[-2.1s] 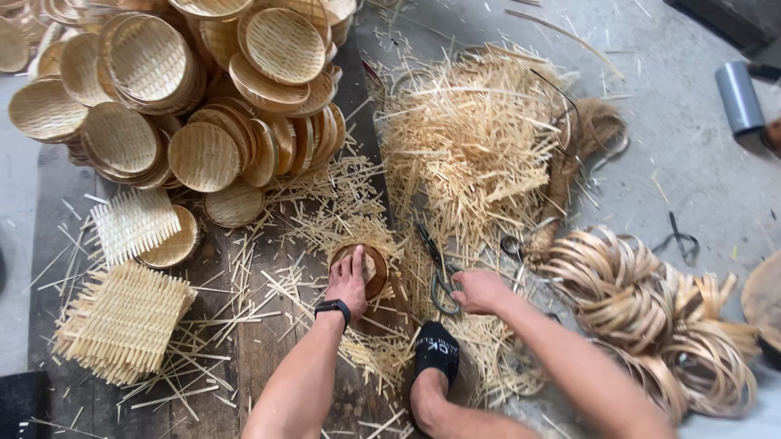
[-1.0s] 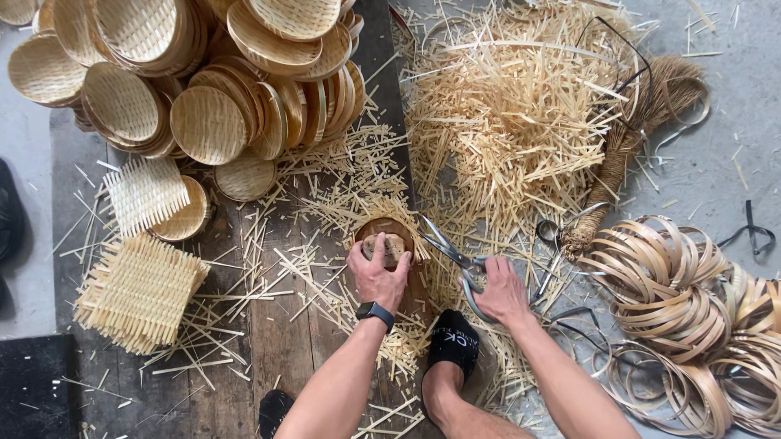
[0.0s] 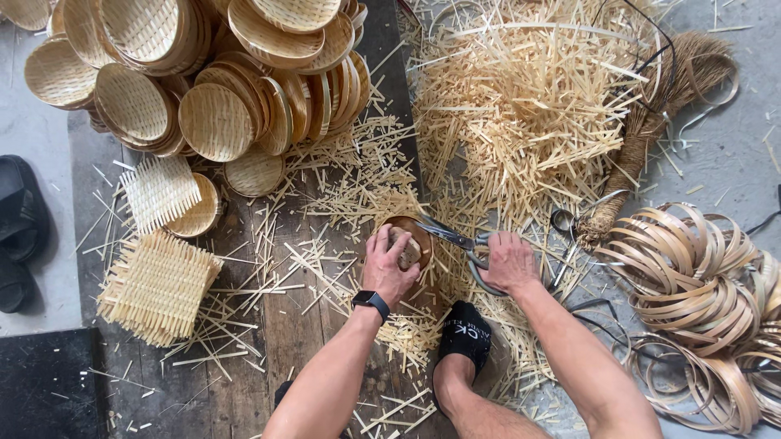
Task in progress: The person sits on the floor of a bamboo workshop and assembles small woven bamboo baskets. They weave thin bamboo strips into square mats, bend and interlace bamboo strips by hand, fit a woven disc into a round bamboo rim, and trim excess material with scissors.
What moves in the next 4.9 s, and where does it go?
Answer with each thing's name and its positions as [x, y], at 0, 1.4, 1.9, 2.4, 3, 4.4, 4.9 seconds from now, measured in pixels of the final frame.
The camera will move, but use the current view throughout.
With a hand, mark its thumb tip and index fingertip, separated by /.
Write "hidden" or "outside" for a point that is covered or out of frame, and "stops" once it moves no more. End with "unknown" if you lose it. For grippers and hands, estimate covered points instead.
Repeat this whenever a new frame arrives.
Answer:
large metal scissors: [470, 246] [458, 256] [457, 252] [463, 251] [463, 252] [504, 237] [504, 233]
round wooden mold with handle: [405, 246] [406, 257] [404, 260] [404, 259] [404, 264] [414, 278] [418, 290]
small round woven basket: [405, 244] [405, 255] [404, 259] [402, 259] [403, 262] [412, 276] [416, 287]
left hand: [416, 268]/[410, 233] [408, 276]/[392, 236] [393, 277]/[407, 238] [413, 287]/[420, 256] [420, 283]/[405, 243] [405, 300]/[412, 250] [402, 266]/[398, 257]
right hand: [477, 259]/[496, 250] [460, 276]/[489, 264] [472, 260]/[487, 257] [477, 261]/[489, 254] [478, 263]/[489, 252] [510, 264]/[529, 247] [435, 270]/[438, 265]

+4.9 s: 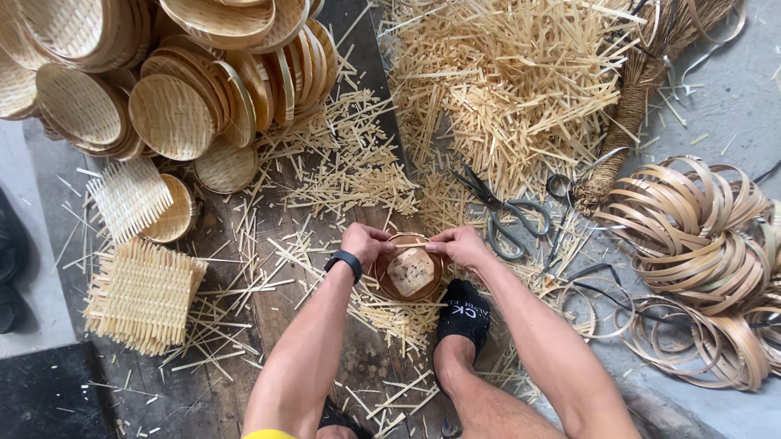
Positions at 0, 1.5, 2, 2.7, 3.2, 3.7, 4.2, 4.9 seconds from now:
round wooden mold with handle: [410, 270] [418, 259] [437, 247] [394, 254] [390, 243] [388, 243] hidden hidden
small round woven basket: [409, 267] [408, 238] [304, 155] hidden hidden hidden hidden hidden
square woven bamboo mat: hidden hidden hidden hidden hidden [102, 255] [361, 263] [374, 258]
square woven bamboo mat: hidden hidden hidden hidden hidden [161, 262] [219, 241] [219, 241]
left hand: [393, 246]/[388, 237] [399, 245]/[398, 233] [231, 142]/[275, 147] [367, 240]/[366, 231] [198, 291]/[177, 281] [112, 244]/[123, 256] [391, 304]/[394, 278] [354, 260]/[348, 256]
right hand: [427, 248]/[429, 242] [403, 271]/[417, 251] [455, 262]/[433, 249] [408, 246]/[407, 246] [410, 241]/[404, 238] [432, 229]/[428, 227] [419, 244]/[424, 231] [413, 250]/[423, 235]

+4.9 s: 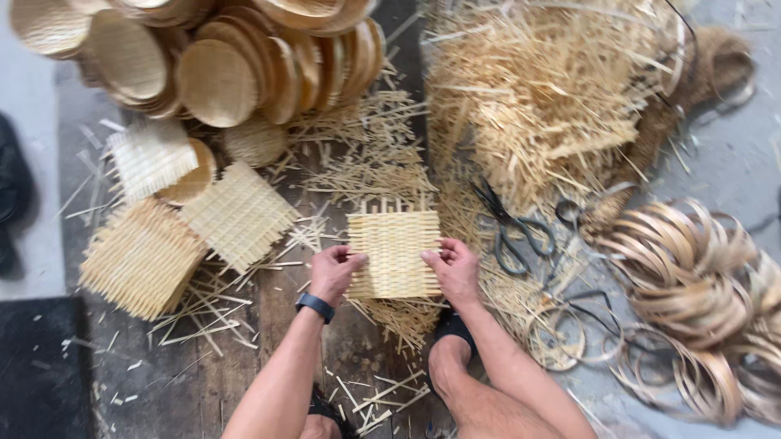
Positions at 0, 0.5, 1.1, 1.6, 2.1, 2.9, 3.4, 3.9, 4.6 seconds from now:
thin bamboo rim hoop: hidden [556, 344] [588, 247] [477, 311] [435, 341] [393, 261] [407, 236] [443, 234] [376, 259]
left hand: [362, 256]/[356, 252] [327, 258]/[304, 246] [407, 251]/[404, 238] [446, 269]/[463, 265] [350, 212]/[374, 277] [345, 215]/[344, 236] [337, 215]/[370, 233] [391, 273]/[418, 258] [314, 213]/[299, 223]
right hand: [423, 254]/[433, 242] [587, 330]/[603, 329] [590, 264]/[599, 260] [458, 292]/[459, 276] [388, 279]/[393, 276] [423, 202]/[426, 237] [448, 184]/[461, 220] [482, 182]/[466, 218] [389, 250]/[386, 241]

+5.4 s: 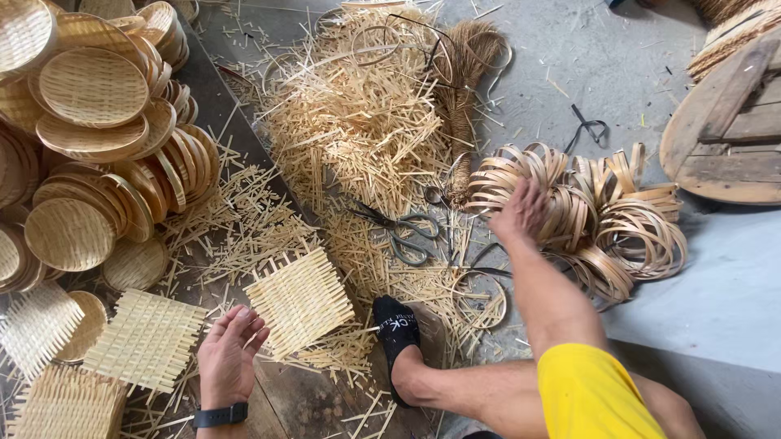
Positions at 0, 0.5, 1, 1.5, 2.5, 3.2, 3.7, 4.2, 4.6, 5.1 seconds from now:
thin bamboo rim hoop: hidden hidden hidden hidden hidden [385, 226] [305, 227] [316, 327] [328, 327] [246, 281]
bundle of bamboo hoops: [533, 195] [515, 220] [505, 234] [494, 229] [477, 231] stops
left hand: [242, 315]/[240, 309] [264, 304]/[262, 298] [258, 309]/[258, 303] [253, 313]/[253, 310] [261, 294]/[262, 293] [313, 266]/[312, 242] [279, 259]/[291, 234] [216, 242]/[261, 291] [221, 259]/[258, 302] [167, 273]/[192, 278]
right hand: [500, 218]/[525, 178] [457, 276]/[472, 232] [496, 220]/[493, 231] [507, 231]/[507, 220] [474, 254]/[500, 229] [431, 201]/[428, 216] [349, 288]/[330, 263] [262, 299]/[257, 286] [263, 297]/[256, 288] [274, 220]/[262, 240]

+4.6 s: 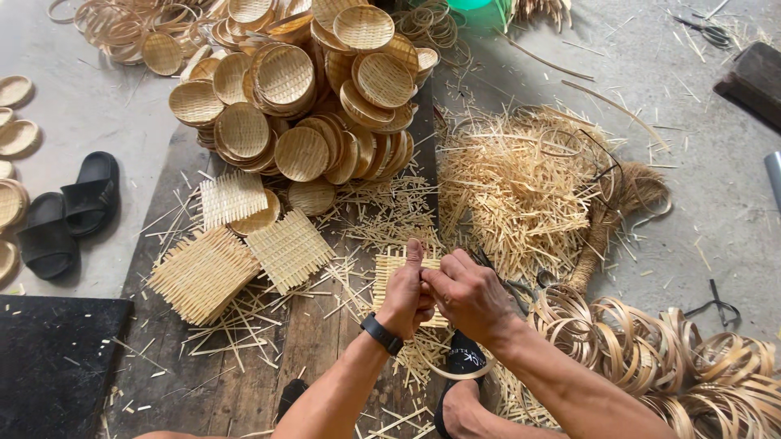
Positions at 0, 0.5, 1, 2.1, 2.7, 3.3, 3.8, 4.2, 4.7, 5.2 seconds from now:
thin bamboo rim hoop: [459, 335] [420, 266] [430, 297] [406, 304] [405, 298] [411, 289] [415, 285] [420, 287] [417, 294] [410, 300]
left hand: [409, 241]/[411, 286] [376, 229]/[387, 242] [405, 259]/[400, 269] [380, 299]/[375, 291] [380, 297]/[374, 289] [389, 279]/[383, 277] [393, 269]/[388, 259] [414, 255]/[417, 257] [414, 258]/[412, 262] [411, 260]/[391, 253]
right hand: [429, 284]/[430, 275] [469, 237]/[447, 246] [444, 257]/[460, 284] [432, 301]/[436, 294] [429, 289]/[432, 286] [432, 283]/[436, 280] [425, 281]/[430, 297] [406, 301]/[403, 322] [429, 272]/[438, 281] [408, 253]/[407, 254]

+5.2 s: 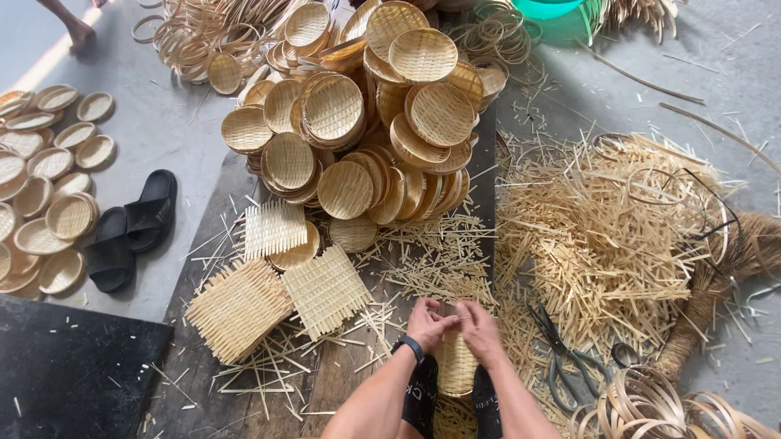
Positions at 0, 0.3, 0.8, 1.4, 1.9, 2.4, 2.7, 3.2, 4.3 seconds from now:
large metal scissors: [560, 351] [560, 351] [560, 351] [560, 351] [549, 366] [524, 428] [537, 396] [512, 408] [526, 380]
left hand: [460, 314]/[437, 301] [431, 327]/[429, 326] [437, 326]/[430, 331] [433, 402]/[439, 393] [455, 373]/[450, 344] [456, 378]/[459, 348] [442, 374]/[470, 362] [456, 392]/[460, 367] [467, 385]/[445, 343]
right hand: [457, 305]/[456, 303] [436, 316]/[448, 324] [461, 303]/[471, 297] [540, 392]/[556, 376] [556, 411]/[569, 386] [497, 415]/[502, 429] [515, 414]/[523, 429] [497, 420]/[503, 438] [535, 396]/[554, 392]

